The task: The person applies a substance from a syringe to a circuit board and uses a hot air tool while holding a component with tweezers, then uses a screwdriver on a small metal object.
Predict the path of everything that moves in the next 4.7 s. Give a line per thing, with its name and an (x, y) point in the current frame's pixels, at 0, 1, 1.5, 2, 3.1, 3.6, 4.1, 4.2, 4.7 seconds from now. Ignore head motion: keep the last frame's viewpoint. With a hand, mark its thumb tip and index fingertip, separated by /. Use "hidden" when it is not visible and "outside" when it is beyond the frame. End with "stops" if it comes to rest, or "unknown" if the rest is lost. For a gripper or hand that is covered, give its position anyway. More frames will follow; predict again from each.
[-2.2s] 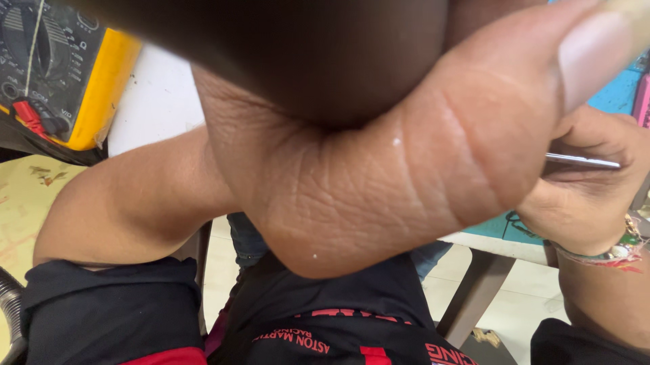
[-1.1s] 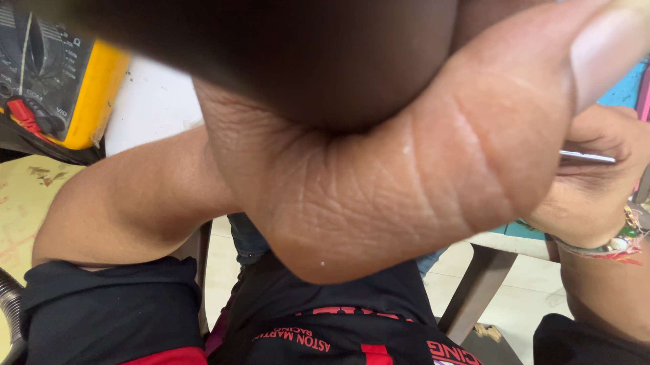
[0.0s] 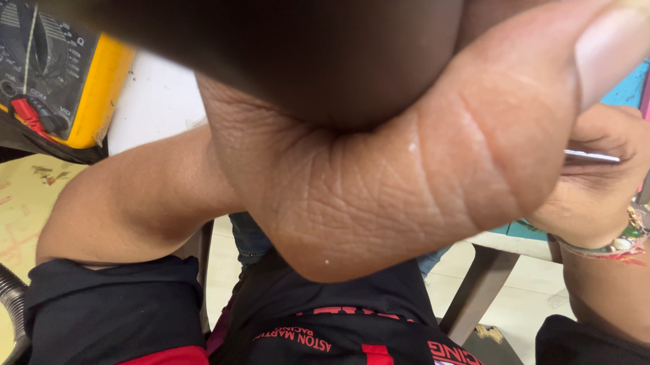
black and yellow hot air gun: (315, 51) (319, 53) (320, 56) (317, 53) (282, 48) (322, 22) (379, 23) (380, 19) (378, 15)
curved metal tweezers: (583, 154) (584, 157) (583, 156) (588, 156) (547, 146) (509, 135) (511, 129) stops
left hand: (578, 134)/(542, 114) (580, 130)/(538, 121) (577, 123)/(528, 123) (574, 125)/(524, 129) (574, 111)/(506, 135) (534, 41)/(448, 89) (584, 25)/(467, 80) (587, 22)/(466, 76) (583, 13)/(467, 65)
right hand: (485, 168)/(511, 134) (486, 173)/(512, 137) (482, 172)/(509, 132) (487, 172)/(514, 127) (492, 147)/(502, 131) (480, 135)/(491, 129) (483, 133)/(493, 124) (482, 133)/(492, 124) (478, 133)/(487, 124)

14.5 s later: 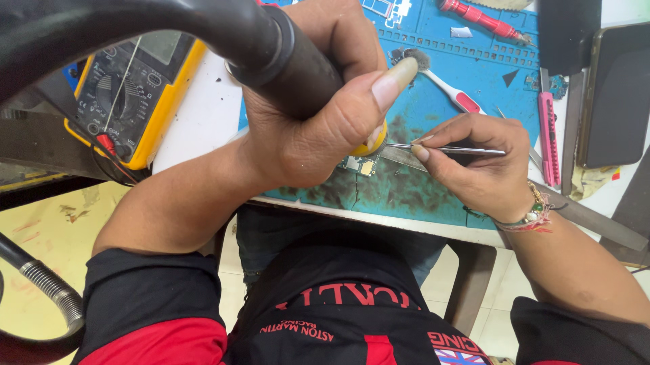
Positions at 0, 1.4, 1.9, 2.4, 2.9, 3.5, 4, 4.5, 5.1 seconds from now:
black and yellow hot air gun: hidden (305, 86) (305, 84) (303, 84) (303, 85) (301, 84) (300, 87) (291, 87) outside
curved metal tweezers: (446, 149) (443, 153) (444, 152) (445, 152) (445, 152) (446, 151) (447, 150) (450, 145) (455, 134)
right hand: (424, 154)/(430, 145) (423, 157)/(429, 150) (425, 157)/(429, 149) (425, 157)/(430, 148) (424, 156)/(429, 147) (424, 156)/(431, 147) (425, 155)/(431, 146) (429, 149)/(435, 140) (437, 134)/(443, 124)

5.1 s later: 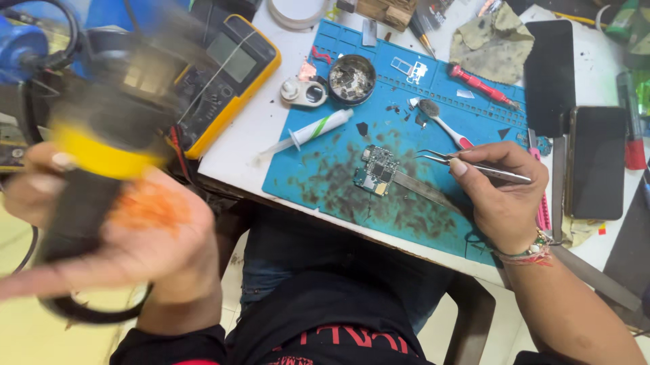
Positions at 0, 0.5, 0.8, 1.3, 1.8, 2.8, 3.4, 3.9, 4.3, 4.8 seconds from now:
black and yellow hot air gun: (93, 182) (114, 73) (122, 101) stops
curved metal tweezers: (474, 166) (458, 175) (464, 170) (455, 173) (478, 161) (440, 181) (438, 179) (438, 179) (440, 177) (433, 180)
left hand: (59, 188)/(115, 135) (91, 114)/(96, 82) (107, 149)/(172, 146) (365, 213)/(363, 174) (363, 205)/(362, 168) (366, 196)/(359, 162) stops
right hand: (459, 165)/(465, 158) (443, 176)/(447, 167) (448, 175)/(450, 160) (448, 177)/(453, 165) (478, 165)/(488, 161) (418, 187)/(426, 173) (416, 185)/(423, 170) (416, 182)/(422, 170) (416, 184)/(425, 169) (411, 187)/(419, 171)

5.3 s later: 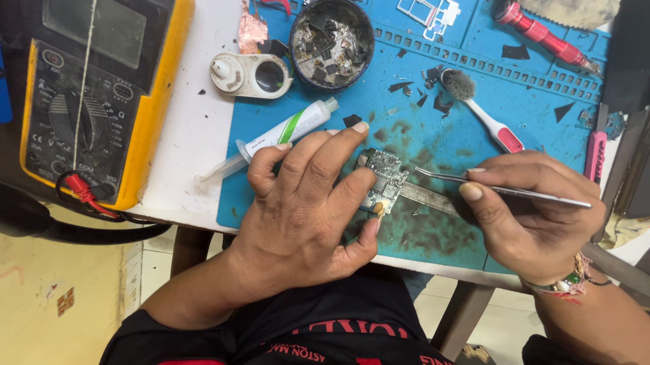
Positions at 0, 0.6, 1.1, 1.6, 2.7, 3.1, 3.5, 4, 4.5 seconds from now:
curved metal tweezers: (503, 189) (502, 181) (509, 202) (488, 165) (496, 160) stops
round blue tin of metal scraps: (331, 44) (331, 44) (331, 44) (331, 44) (331, 44) (331, 44) (404, 141) (410, 156) (413, 155)
green-handled soldering iron: hidden hidden hidden hidden hidden hidden (465, 264) (444, 259) (470, 261)
left hand: (374, 225)/(364, 177) (374, 226)/(363, 180) (337, 225)/(328, 213) (304, 192)/(268, 158) (351, 163)/(304, 98) (370, 126)/(336, 46) (395, 207)/(407, 167) (394, 216)/(414, 178) (396, 216)/(407, 180)
right hand: (465, 183)/(478, 171) (468, 177)/(481, 164) (478, 191)/(498, 178) (473, 183)/(494, 162) unknown

